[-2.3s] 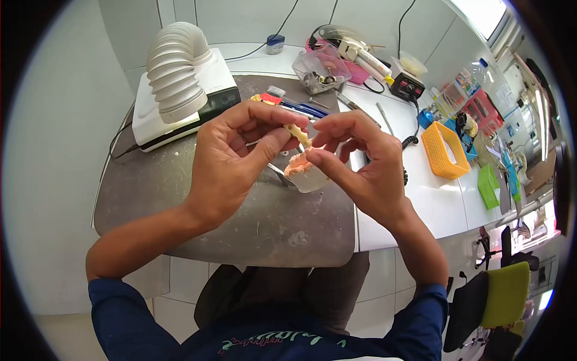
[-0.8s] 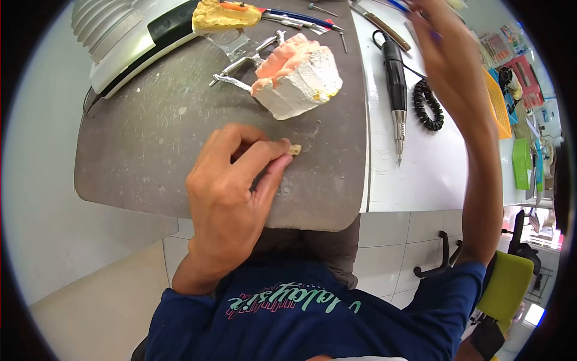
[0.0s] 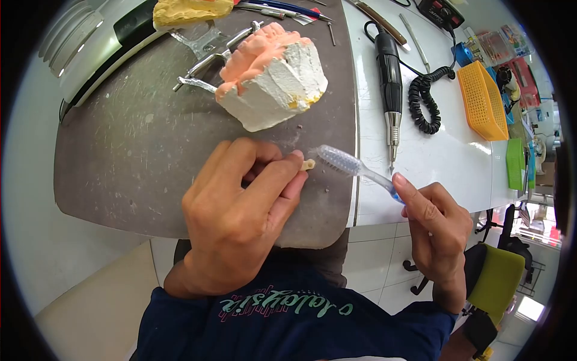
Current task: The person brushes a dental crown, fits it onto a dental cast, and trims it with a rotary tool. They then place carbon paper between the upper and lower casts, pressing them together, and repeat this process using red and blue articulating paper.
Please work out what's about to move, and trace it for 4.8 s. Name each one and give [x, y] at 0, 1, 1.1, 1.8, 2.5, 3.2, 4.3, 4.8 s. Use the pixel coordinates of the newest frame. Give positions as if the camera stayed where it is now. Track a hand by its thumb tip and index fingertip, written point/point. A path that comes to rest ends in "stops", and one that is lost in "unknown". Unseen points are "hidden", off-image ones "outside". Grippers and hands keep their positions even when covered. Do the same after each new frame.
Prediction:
ivory dental crown bridge: [307, 165] [305, 165] [304, 166] [306, 165] [126, 66] outside outside [248, 5]
blue and clear toothbrush: [370, 174] [354, 193] [411, 178] [434, 190] outside outside stops
articulator with yellow and pink dental casts: [230, 54] [230, 54] [230, 54] [230, 54] [230, 54] [230, 54] [308, 6] [353, 29]
left hand: [292, 176]/[299, 158] [290, 176]/[290, 165] [292, 175]/[291, 165] [294, 176]/[292, 164] [125, 87]/[134, 48] [117, 0]/outside outside [240, 23]/outside
right hand: [407, 209]/[393, 175] [405, 220]/[392, 195] [426, 216]/[426, 189] [430, 222]/[436, 199] [361, 28]/[341, 1] [202, 2]/outside [299, 16]/outside [345, 33]/[375, 2]

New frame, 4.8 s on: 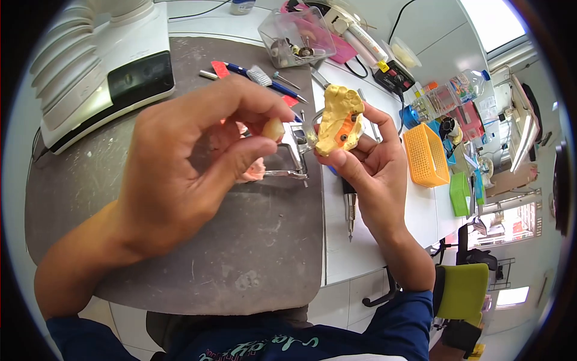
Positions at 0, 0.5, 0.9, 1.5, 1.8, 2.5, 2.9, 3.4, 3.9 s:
ivory dental crown bridge: [273, 129] [269, 122] [293, 164] [284, 122] [280, 121] [276, 126] [278, 126] [270, 122] [277, 123]
articulator with yellow and pink dental casts: [329, 128] [325, 137] [321, 153] [292, 141] [286, 138] [278, 140] stops
left hand: [266, 145]/[279, 119] [262, 140]/[273, 104] [278, 179]/[299, 135] [289, 145]/[279, 104] [286, 149]/[272, 103] [269, 147]/[262, 110] [272, 147]/[263, 108] [269, 144]/[259, 104] [276, 144]/[264, 105]
right hand: [332, 149]/[352, 105] [320, 158]/[346, 115] [302, 198]/[354, 126] [302, 192]/[351, 112] [290, 193]/[344, 104] [286, 199]/[340, 103] stops

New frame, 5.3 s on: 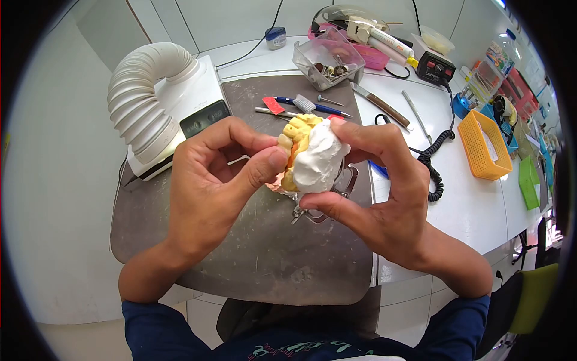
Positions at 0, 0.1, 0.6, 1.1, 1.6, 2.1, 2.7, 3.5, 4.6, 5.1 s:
ivory dental crown bridge: [284, 144] [284, 144] [286, 143] [285, 144] [285, 143] [284, 148] [281, 150] [282, 155] [283, 153] [305, 172]
articulator with yellow and pink dental casts: [308, 158] [308, 158] [311, 154] [312, 155] [310, 156] [310, 160] [308, 158] [310, 162] [312, 167] [328, 182]
left hand: [282, 159]/[276, 149] [284, 157]/[279, 149] [284, 159]/[288, 145] [285, 159]/[288, 150] [280, 148]/[266, 167] [283, 154]/[273, 168] [274, 160]/[257, 170] [279, 173]/[265, 178] [286, 176]/[274, 175] [297, 192]/[304, 173]
right hand: [312, 205]/[341, 126] [310, 204]/[340, 120] [299, 199]/[332, 114] [304, 202]/[336, 118] [304, 204]/[333, 119] [305, 208]/[326, 119] [304, 199]/[330, 113] [305, 211]/[331, 117] [304, 218]/[331, 121] [310, 233]/[353, 145]

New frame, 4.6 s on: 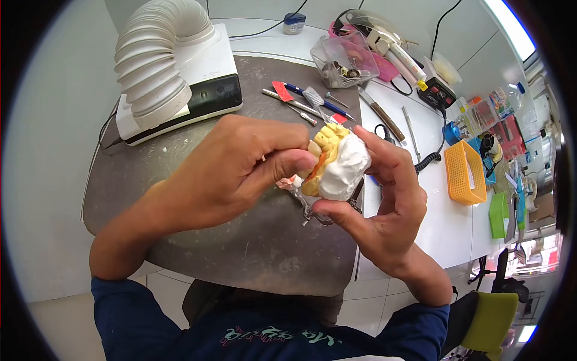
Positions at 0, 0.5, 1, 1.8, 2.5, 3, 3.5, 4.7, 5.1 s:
ivory dental crown bridge: [314, 149] [330, 171] hidden hidden hidden hidden hidden hidden hidden
articulator with yellow and pink dental casts: [332, 166] [348, 184] [368, 239] [305, 212] [299, 206] [295, 211] [295, 209] [296, 211] [298, 218]
dark square of carbon paper: hidden hidden [304, 137] [304, 137] [330, 147] [345, 236] [334, 234] [319, 229] [319, 231]
left hand: [320, 173]/[293, 167] [322, 190]/[326, 171] [365, 282]/[381, 242] [306, 245]/[314, 226] [310, 249]/[309, 232] [303, 245]/[310, 229] stops
right hand: [313, 213]/[359, 128] [319, 228]/[379, 157] [344, 276]/[395, 234] [347, 151]/[338, 135] [345, 149]/[340, 145] [358, 230]/[347, 234] [345, 232]/[338, 229] [336, 254]/[348, 234] [334, 242]/[343, 243]

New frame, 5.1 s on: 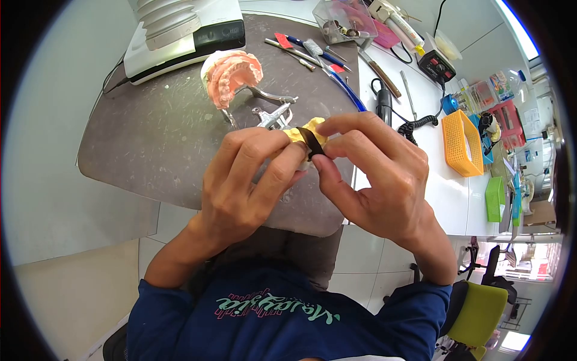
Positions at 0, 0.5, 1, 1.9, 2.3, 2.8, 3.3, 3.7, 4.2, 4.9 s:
ivory dental crown bridge: hidden hidden hidden hidden hidden hidden hidden hidden [273, 172] [309, 216]
articulator with yellow and pink dental casts: [290, 128] [290, 127] [285, 127] [282, 126] [281, 126] [281, 125] [283, 123] [288, 125] [273, 125] [273, 125]
dark square of carbon paper: [311, 143] [312, 144] [315, 144] [312, 144] [314, 145] [313, 148] [316, 148] [346, 103] [335, 120] [323, 138]
black rotary handpiece: [384, 107] [384, 107] [384, 107] [384, 107] [384, 107] [384, 107] [384, 107] [384, 107] [384, 107] [436, 197]
left hand: [296, 166]/[298, 142] [297, 168]/[299, 144] [288, 167]/[294, 140] [286, 168]/[290, 143] [287, 168]/[290, 145] [282, 162]/[294, 140] [285, 158]/[293, 141] [289, 161]/[296, 144] [274, 180]/[274, 160] [305, 215]/[321, 196]
right hand: [326, 156]/[335, 153] [328, 158]/[335, 153] [319, 161]/[332, 154] [321, 156]/[328, 151] [322, 158]/[329, 156] [320, 157]/[330, 157] [322, 157]/[332, 156] [355, 114]/[365, 120] [371, 119]/[395, 134] [435, 183]/[419, 178]

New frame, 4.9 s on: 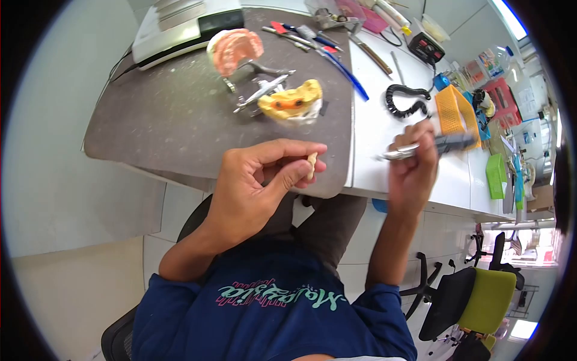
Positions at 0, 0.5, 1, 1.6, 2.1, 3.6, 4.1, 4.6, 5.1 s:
ivory dental crown bridge: [311, 164] [344, 147] [344, 143] [345, 153] [346, 151] hidden hidden hidden hidden
black rotary handpiece: [433, 146] [403, 173] [405, 159] [407, 202] [397, 171] stops
left hand: [307, 162]/[321, 146] [344, 144]/[352, 136] [346, 143]/[349, 133] [345, 150]/[349, 135] [343, 159]/[347, 141] unknown
right hand: [429, 134]/[414, 132] [357, 166]/[382, 145] [371, 163]/[390, 145] [366, 160]/[384, 146] [354, 179]/[378, 158] [345, 180]/[373, 164] stops

